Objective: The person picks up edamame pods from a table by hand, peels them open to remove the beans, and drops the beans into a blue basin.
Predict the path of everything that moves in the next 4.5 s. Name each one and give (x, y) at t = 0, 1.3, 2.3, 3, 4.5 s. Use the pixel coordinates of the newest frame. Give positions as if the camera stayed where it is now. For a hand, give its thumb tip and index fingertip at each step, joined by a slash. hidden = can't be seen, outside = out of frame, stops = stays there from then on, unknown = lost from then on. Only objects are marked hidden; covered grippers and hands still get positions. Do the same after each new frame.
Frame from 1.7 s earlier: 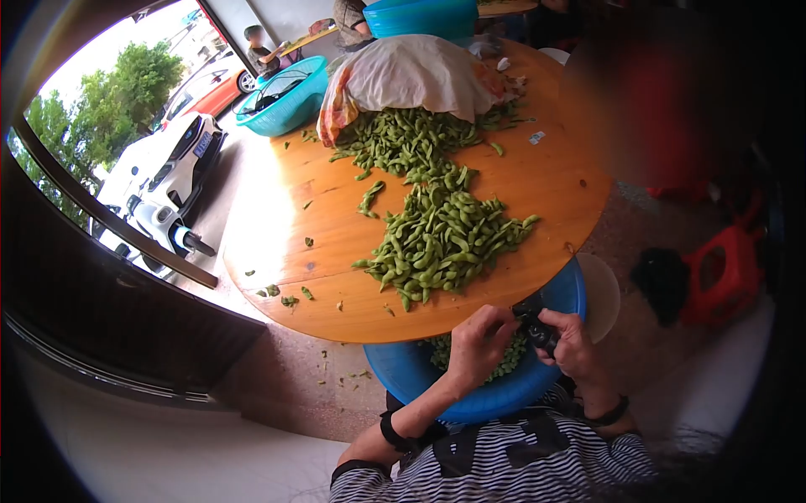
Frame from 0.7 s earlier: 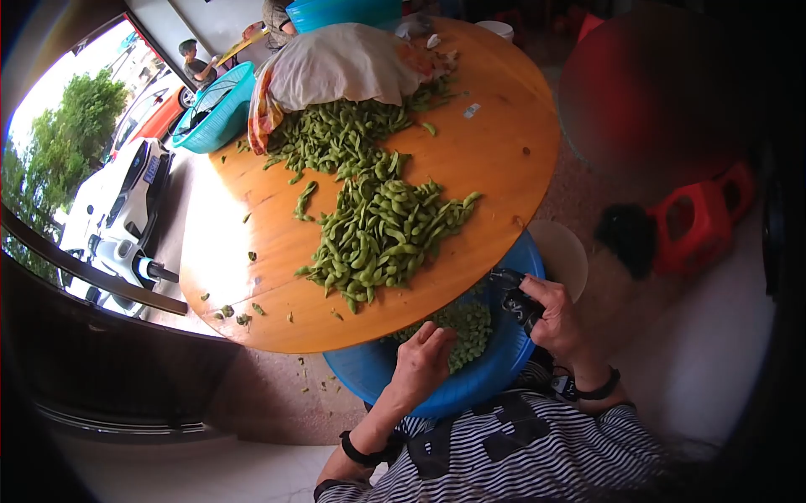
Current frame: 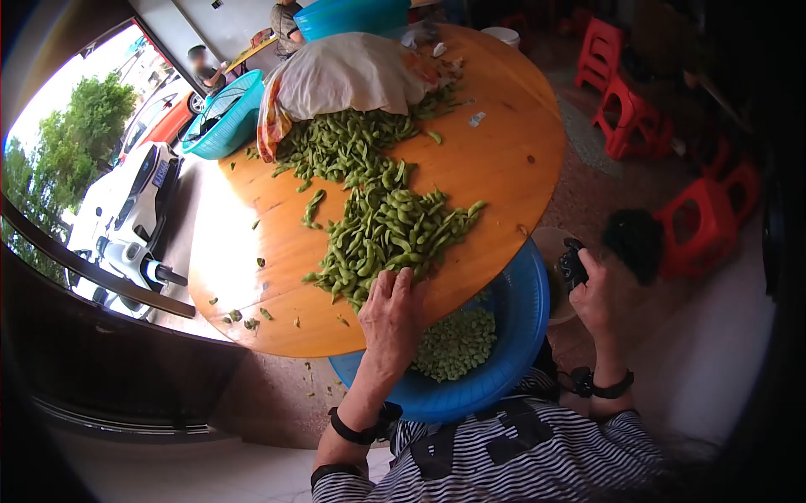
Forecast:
black pod-shelling tool: (573, 265) (495, 330) (494, 337) (483, 335) (499, 330)
left hand: (420, 285)/(413, 273) (465, 334)/(458, 324) (472, 340)/(465, 320) (468, 338)/(470, 309) (466, 335)/(459, 333)
right hand: (581, 287)/(570, 260) (501, 337)/(476, 334) (504, 345)/(477, 332) (499, 351)/(482, 329) (502, 331)/(476, 326)

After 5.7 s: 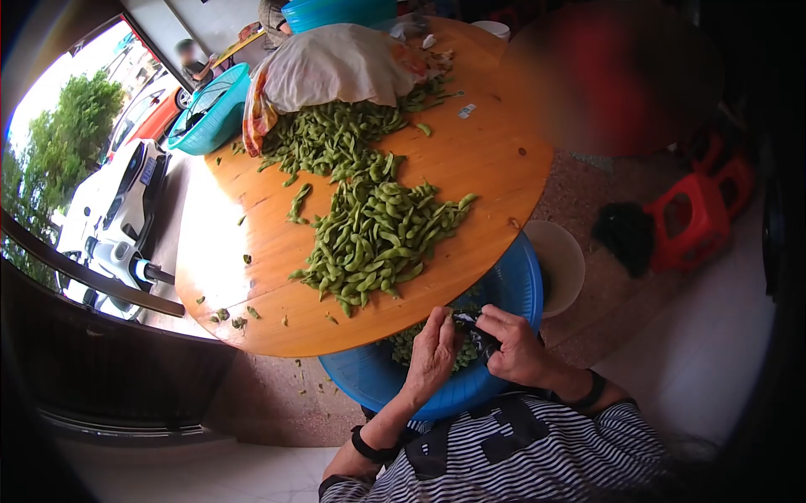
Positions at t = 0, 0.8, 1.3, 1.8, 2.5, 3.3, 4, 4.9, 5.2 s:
black pod-shelling tool: (481, 336) (561, 280) (553, 275) (485, 317) (489, 329) (482, 333) (573, 267) (487, 327) (489, 326)
green edamame pod: (453, 318) (542, 265) hidden hidden hidden hidden hidden hidden hidden
green edamame pod: hidden hidden hidden (457, 301) (464, 318) (459, 322) (542, 274) hidden hidden
left hand: (451, 318)/(457, 316) (442, 325)/(447, 310) (403, 293)/(407, 271) (449, 315)/(444, 306) (465, 334)/(453, 330) (452, 326)/(459, 321) (406, 319)/(411, 308) (451, 327)/(448, 320) (454, 320)/(446, 311)
right hand: (491, 351)/(481, 332) (573, 290)/(560, 267) (563, 290)/(551, 268) (498, 329)/(471, 324) (498, 336)/(472, 333) (496, 350)/(483, 333) (581, 283)/(571, 259) (501, 339)/(469, 329) (500, 337)/(471, 331)

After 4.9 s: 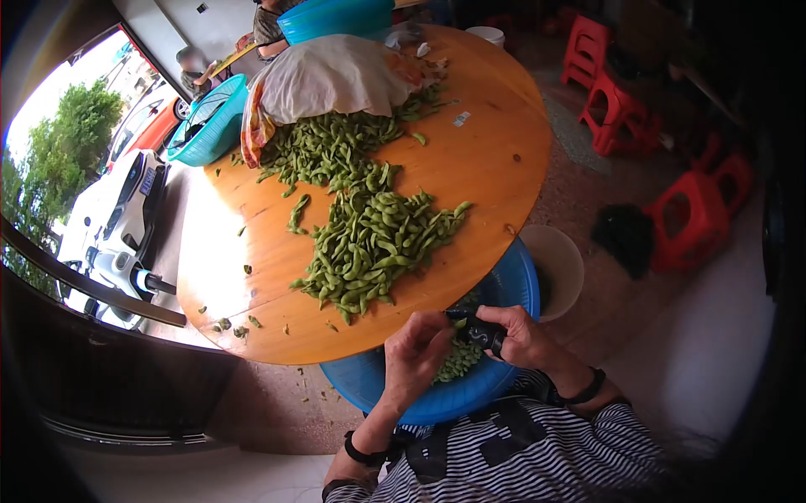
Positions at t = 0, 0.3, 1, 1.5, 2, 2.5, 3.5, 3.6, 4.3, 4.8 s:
left hand: (448, 332)/(445, 326) (452, 326)/(443, 318) (462, 332)/(447, 323) (460, 339)/(456, 316) (450, 335)/(456, 317) (448, 341)/(456, 318) (445, 327)/(455, 338) (444, 328)/(452, 342) (442, 327)/(453, 333) (455, 342)/(462, 327)
right hand: (498, 343)/(466, 334) (497, 342)/(468, 336) (496, 342)/(469, 331) (499, 350)/(480, 333) (490, 358)/(470, 334) (484, 357)/(468, 333) (497, 345)/(472, 335) (493, 348)/(475, 325) (489, 337)/(464, 324) (502, 336)/(473, 316)

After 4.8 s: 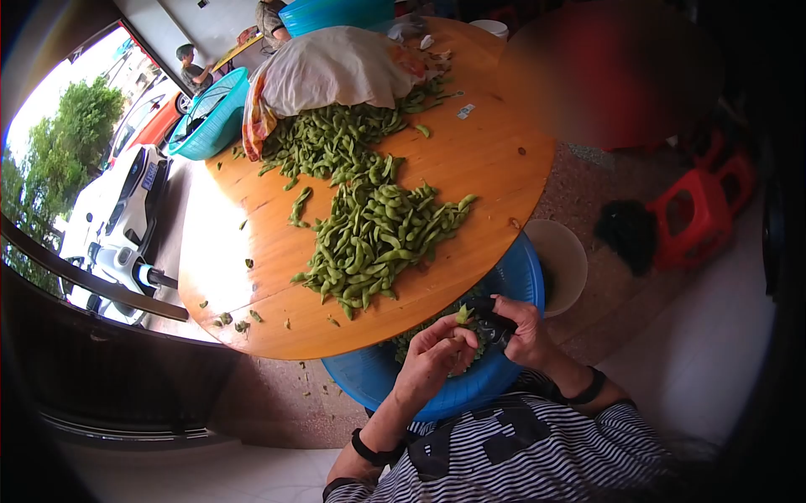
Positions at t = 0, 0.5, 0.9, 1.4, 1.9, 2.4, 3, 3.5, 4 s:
black pod-shelling tool: (496, 324) (594, 258) (583, 252) (483, 323) (487, 329) (484, 345) (503, 319) (502, 301) (567, 249)
green edamame pod: hidden hidden hidden (443, 318) (457, 324) (457, 349) (472, 332) (486, 317) hidden
left hand: (458, 338)/(466, 323) (376, 306)/(382, 297) (372, 297)/(373, 288) (440, 324)/(431, 320) (453, 332)/(444, 331) (453, 352)/(453, 337) (437, 347)/(441, 339) (436, 327)/(438, 315) (382, 313)/(390, 289)
right hand: (506, 332)/(477, 312) (602, 268)/(597, 240) (592, 264)/(585, 233) (499, 333)/(467, 320) (493, 333)/(458, 323) (509, 357)/(471, 341) (518, 333)/(499, 314) (502, 320)/(492, 294) (564, 258)/(560, 234)

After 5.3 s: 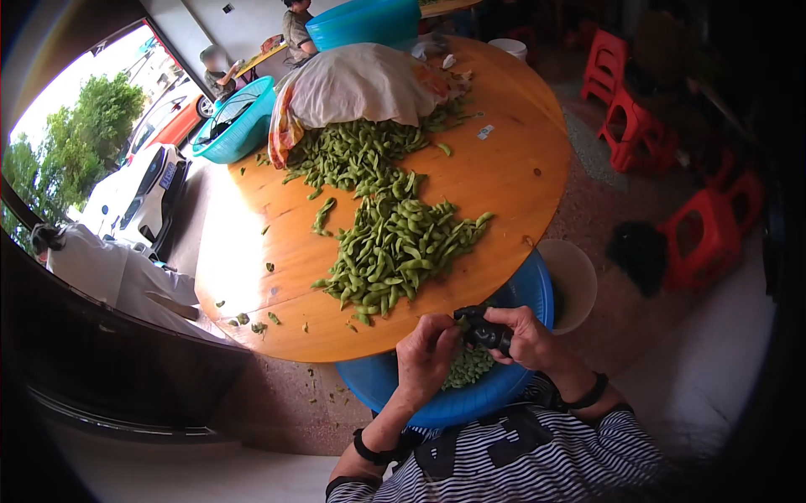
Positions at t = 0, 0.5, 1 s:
black pod-shelling tool: (489, 332) (496, 344) (517, 324)
green edamame pod: (458, 328) (472, 344) hidden
left hand: (452, 330)/(451, 329) (462, 345)/(460, 328) (468, 361)/(473, 350)
right hand: (495, 333)/(469, 332) (502, 334)/(474, 343) (531, 335)/(507, 315)

